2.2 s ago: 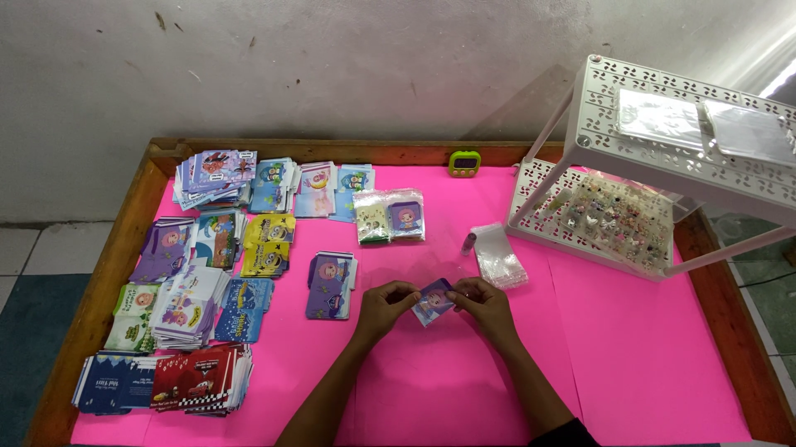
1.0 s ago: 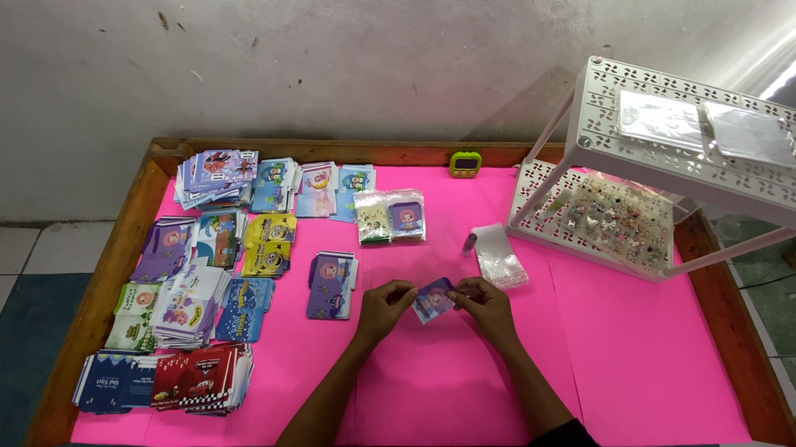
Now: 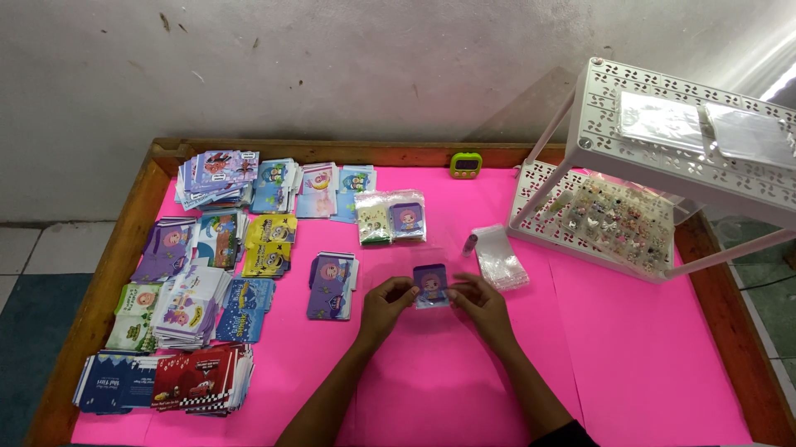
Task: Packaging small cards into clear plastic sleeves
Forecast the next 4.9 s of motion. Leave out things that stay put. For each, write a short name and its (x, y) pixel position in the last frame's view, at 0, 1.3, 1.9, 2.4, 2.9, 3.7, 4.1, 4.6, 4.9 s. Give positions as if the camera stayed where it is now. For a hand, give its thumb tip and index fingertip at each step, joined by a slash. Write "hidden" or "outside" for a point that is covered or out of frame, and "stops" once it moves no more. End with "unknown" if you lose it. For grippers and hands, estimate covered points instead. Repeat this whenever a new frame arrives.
purple cartoon card in clear plastic sleeve: (430, 284) (439, 309) (436, 313) (438, 313) (435, 287) (431, 282) (452, 303) (461, 310) (444, 287)
left hand: (417, 291)/(415, 284) (422, 304)/(425, 298) (424, 304)/(424, 298) (424, 301)/(426, 295) (418, 295)/(417, 289) (414, 296)/(415, 296) (431, 312)/(431, 309) (440, 322)/(438, 319) (425, 300)/(424, 298)
right hand: (450, 294)/(454, 276) (459, 286)/(455, 283) (446, 297)/(444, 288) (448, 298)/(449, 288) (457, 288)/(466, 266) (444, 298)/(445, 294) (436, 310)/(440, 306) (446, 297)/(451, 294) (445, 300)/(446, 285)

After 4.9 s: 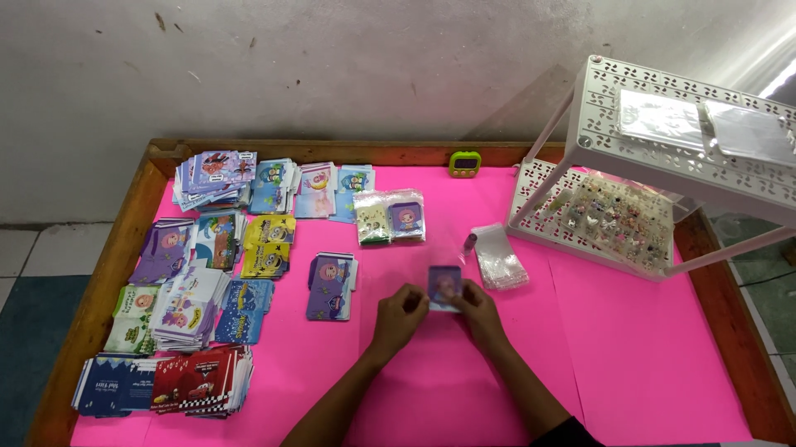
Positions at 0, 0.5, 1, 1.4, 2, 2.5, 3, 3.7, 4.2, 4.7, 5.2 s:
purple cartoon card in clear plastic sleeve: (444, 287) (444, 280) (428, 259) (406, 220) stops
left hand: (425, 300)/(424, 298) (429, 300)/(426, 294) (412, 284)/(404, 270) (413, 286)/(408, 276) (413, 289)/(410, 280) (411, 290)/(409, 281) (412, 289)/(410, 281) (411, 290)/(409, 282) (412, 290)/(409, 282) (411, 290)/(410, 282) (357, 275)/(343, 262)
right hand: (445, 300)/(445, 285) (436, 304)/(439, 294) (441, 281)/(445, 272) (419, 237)/(425, 227) (404, 243)/(402, 219) (404, 242)/(399, 220) (400, 250)/(426, 209) (406, 244)/(428, 212) (402, 246)/(425, 213) (401, 249)/(425, 219) (420, 303)/(424, 273)

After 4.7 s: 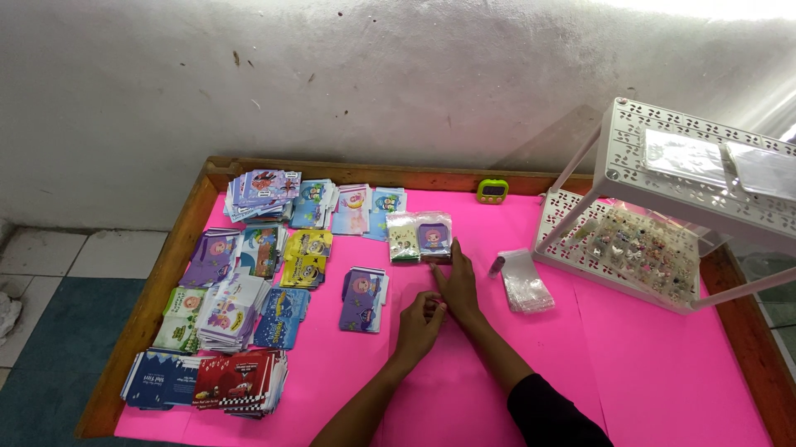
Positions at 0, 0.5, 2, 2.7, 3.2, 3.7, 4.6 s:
unfolded purple cartoon card with white back: (361, 300) (361, 300) (364, 292) (446, 301) (455, 309) (456, 309) (459, 322)
left hand: (443, 305)/(441, 297) (390, 289)/(378, 275) (384, 292)/(377, 295) (436, 280)/(436, 276) (444, 291)/(445, 278) (443, 292)/(442, 277) (441, 304)/(451, 290)
right hand: (431, 267)/(456, 239) (450, 319)/(454, 290) (449, 324)/(452, 300) (488, 297)/(474, 290) (475, 298)/(471, 292) stops

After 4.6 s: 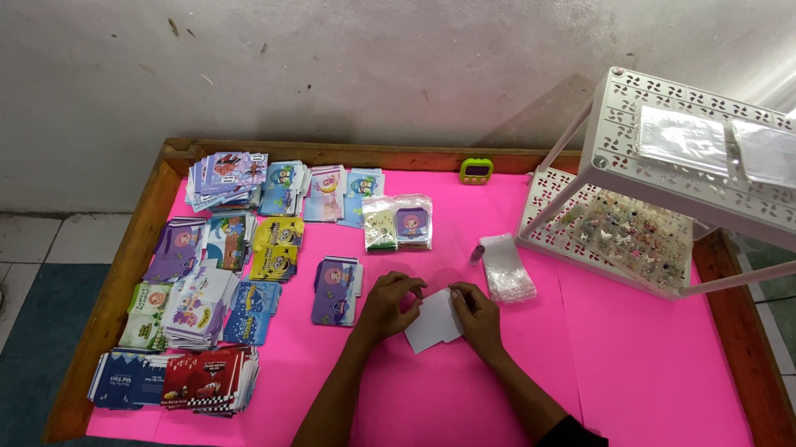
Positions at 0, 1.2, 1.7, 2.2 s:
unfolded purple cartoon card with white back: (434, 320) (434, 318) (437, 304) (435, 283)
left hand: (416, 300)/(426, 286) (411, 297)/(423, 289) (423, 292)/(432, 287) (435, 291)/(417, 265)

